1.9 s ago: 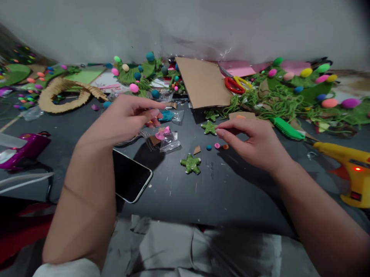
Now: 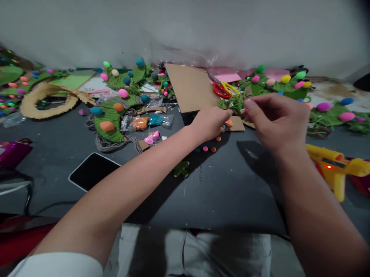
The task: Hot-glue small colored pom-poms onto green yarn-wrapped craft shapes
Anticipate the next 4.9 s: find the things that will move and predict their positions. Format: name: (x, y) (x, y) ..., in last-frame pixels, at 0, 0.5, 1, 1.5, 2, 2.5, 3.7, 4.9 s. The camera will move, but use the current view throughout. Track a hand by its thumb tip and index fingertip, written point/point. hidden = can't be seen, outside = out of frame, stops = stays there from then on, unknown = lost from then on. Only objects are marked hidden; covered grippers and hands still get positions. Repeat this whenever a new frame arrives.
small blue pom-pom: hidden hidden hidden hidden hidden (203, 143) hidden (179, 138)
left hand: (219, 129)/(226, 122) (201, 126)/(202, 122) (189, 134)/(192, 132) (185, 130)/(189, 129) (180, 129)/(187, 128) (179, 127)/(187, 125) (166, 97)/(196, 116) (183, 103)/(204, 123)
right hand: (246, 105)/(243, 109) (213, 132)/(210, 130) (197, 145)/(196, 149) (195, 150)/(193, 147) (197, 147)/(196, 154) (198, 147)/(199, 145) (163, 170)/(159, 132) (185, 140)/(174, 133)

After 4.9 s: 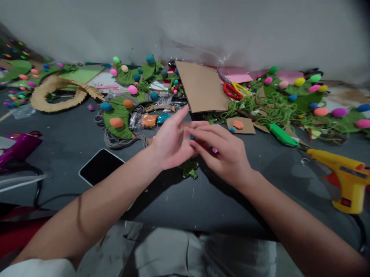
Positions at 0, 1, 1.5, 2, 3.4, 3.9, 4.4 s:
yellow hot glue gun: (345, 171) (345, 171) (345, 171) (345, 171) (345, 171) (345, 171) (369, 177)
green yarn-wrapped star: (189, 168) (189, 168) (189, 168) (199, 151) (205, 166) stops
small blue pom-pom: (192, 138) (229, 153) (233, 151) (217, 151) (214, 149) hidden hidden
left hand: (199, 102)/(217, 124) (193, 133)/(192, 136) (187, 177)/(187, 158) (201, 159)/(198, 155) (217, 159)/(224, 150) (216, 144)/(211, 147) (211, 142)/(209, 144)
right hand: (198, 141)/(188, 133) (231, 157)/(227, 152) (233, 155)/(232, 151) (218, 157)/(220, 152) (214, 155)/(214, 151) unknown

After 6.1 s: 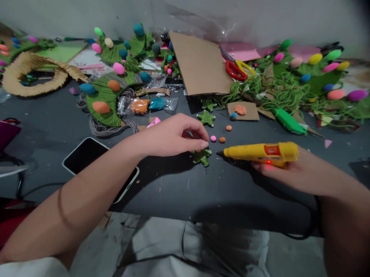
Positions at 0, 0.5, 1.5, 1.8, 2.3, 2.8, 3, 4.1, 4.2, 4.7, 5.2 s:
yellow hot glue gun: (267, 154) (302, 130) (308, 129) (306, 129) (306, 129) (313, 136) (310, 137) (288, 151) (280, 155) (270, 158) (268, 158)
green yarn-wrapped star: (202, 156) (202, 156) (201, 153) (201, 155) (201, 155) (201, 155) (201, 155) (205, 167) stops
small blue pom-pom: hidden hidden (211, 154) (211, 156) (212, 153) (212, 153) (212, 153) (214, 172) stops
left hand: (208, 147)/(208, 145) (213, 153)/(217, 154) (204, 163)/(216, 153) (205, 163)/(215, 157) (205, 140)/(210, 139) (207, 136)/(205, 137) (205, 133)/(206, 129) (203, 158)/(209, 156) (201, 151)/(209, 147) (213, 149)/(209, 149) (213, 153)/(211, 153)
right hand: (253, 167)/(249, 166) (275, 141)/(277, 133) (278, 141)/(283, 139) (278, 141)/(281, 138) (278, 141)/(280, 137) (274, 147)/(277, 142) (270, 148)/(275, 148) (256, 170)/(252, 160) (253, 172)/(241, 156) (245, 177)/(233, 161) (245, 177)/(232, 161)

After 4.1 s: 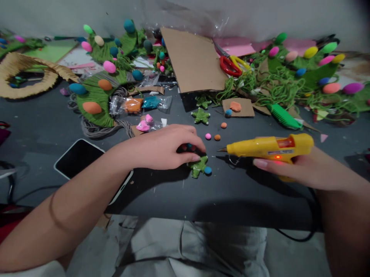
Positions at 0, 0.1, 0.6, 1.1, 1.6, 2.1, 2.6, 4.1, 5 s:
yellow hot glue gun: (275, 148) (268, 152) (260, 155) (260, 155) (266, 156) (295, 133) (295, 131) (300, 139) (295, 142)
green yarn-wrapped star: (198, 165) (199, 166) (199, 166) (199, 166) (199, 166) (199, 166) (199, 166) (199, 166) (203, 154)
small blue pom-pom: (208, 170) (210, 169) (210, 169) (210, 169) (210, 169) (210, 169) (210, 169) (210, 169) (202, 163)
small teal pom-pom: (190, 147) (191, 140) hidden hidden hidden (209, 158) (210, 161) (207, 158) (211, 158)
small pink pom-pom: (208, 136) (208, 136) (208, 136) (208, 136) (208, 136) (208, 136) (208, 136) hidden (187, 143)
left hand: (197, 157)/(204, 155) (195, 150)/(204, 146) (206, 147)/(203, 147) (206, 151)/(205, 151) (206, 153)/(205, 153) (209, 160)/(216, 161) (203, 158)/(212, 161) (192, 146)/(192, 149) (193, 148)/(186, 149)
right hand: (251, 167)/(248, 157) (247, 169)/(236, 154) (240, 174)/(228, 158) (240, 174)/(227, 158) (246, 174)/(235, 162) (264, 144)/(265, 138) (267, 144)/(269, 139) (268, 154)/(267, 144) (262, 157)/(265, 152)

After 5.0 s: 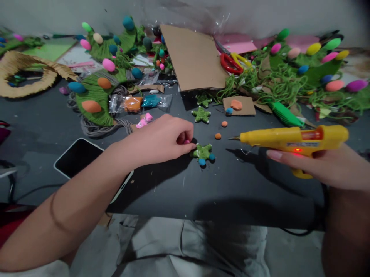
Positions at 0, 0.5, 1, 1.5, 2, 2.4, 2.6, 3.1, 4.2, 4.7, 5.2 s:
yellow hot glue gun: (297, 140) (266, 145) (263, 145) (262, 146) (295, 133) (307, 124) (308, 124) (308, 124) (310, 122) (308, 123) (276, 148)
small pink pom-pom: (187, 142) (199, 136) (204, 136) (204, 137) (208, 138) (215, 146) (214, 146) (212, 146) (210, 157) stops
left hand: (193, 147)/(186, 148) (200, 138)/(202, 138) (206, 138)/(206, 139) (208, 140)/(204, 141) (210, 141)/(212, 141) (213, 147)/(216, 148) (212, 147)/(214, 149) (212, 145)/(213, 149) (203, 130)/(204, 124) (190, 125)/(194, 125) (208, 132)/(208, 132)
right hand: (263, 156)/(266, 150) (242, 158)/(237, 153) (239, 159)/(235, 156) (240, 162)/(226, 148) (262, 144)/(263, 141) (270, 135)/(271, 128) (271, 134)/(272, 128) (273, 134)/(273, 127) (273, 133)/(272, 124) (271, 134)/(272, 124) (252, 161)/(247, 155)

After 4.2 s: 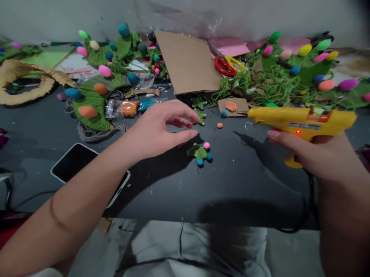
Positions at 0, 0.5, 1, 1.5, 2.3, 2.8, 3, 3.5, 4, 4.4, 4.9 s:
yellow hot glue gun: (301, 122) (300, 123) (270, 148) (267, 149) (267, 150) (268, 153) (297, 135) (314, 118) (316, 116) (315, 117) (306, 118)
small orange pom-pom: hidden hidden hidden (202, 134) (208, 142) (206, 142) (210, 144) (211, 149) stops
left hand: (197, 133)/(199, 126) (186, 128)/(190, 128) (203, 135)/(203, 134) (202, 136)/(205, 133) (211, 148)/(211, 145) (210, 146)/(206, 147) (214, 147)/(212, 147) (214, 151)/(218, 154) (203, 155)/(213, 159) (204, 155)/(213, 158) (200, 142)/(215, 137)
right hand: (266, 134)/(266, 125) (265, 134)/(266, 125) (247, 162)/(243, 156) (244, 164)/(234, 153) (245, 165)/(235, 155) (249, 167)/(239, 159) (263, 148)/(261, 144) (274, 130)/(277, 123) (277, 128)/(278, 120) (277, 128)/(279, 121) (271, 130)/(272, 124)

